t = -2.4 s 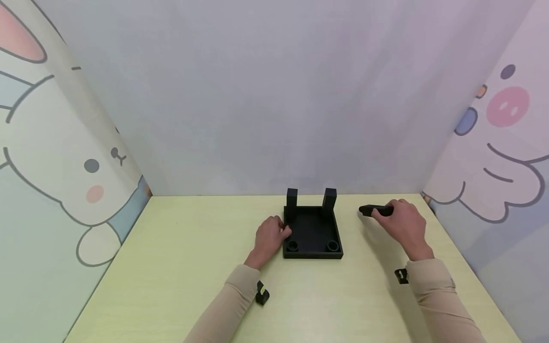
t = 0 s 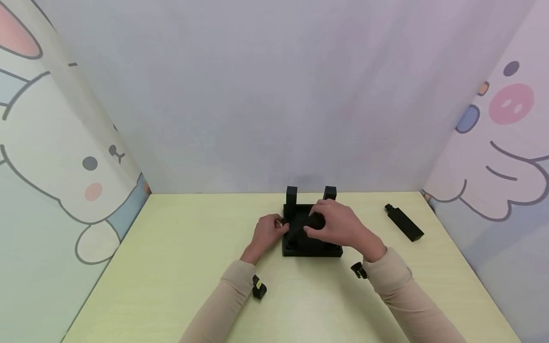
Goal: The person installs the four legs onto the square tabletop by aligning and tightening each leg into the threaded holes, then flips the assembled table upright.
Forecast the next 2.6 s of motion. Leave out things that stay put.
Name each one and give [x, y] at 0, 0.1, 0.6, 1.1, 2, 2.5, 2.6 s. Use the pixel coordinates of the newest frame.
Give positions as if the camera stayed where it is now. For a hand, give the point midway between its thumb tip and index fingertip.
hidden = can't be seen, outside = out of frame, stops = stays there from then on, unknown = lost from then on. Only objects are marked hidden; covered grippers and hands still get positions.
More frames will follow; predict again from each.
black square table leg with threaded tip: [305, 226] [304, 228] [299, 232] [294, 232] [295, 233] stops
right hand: [310, 228] [308, 230] [301, 233] [292, 230] [300, 229] [323, 225] [327, 225]

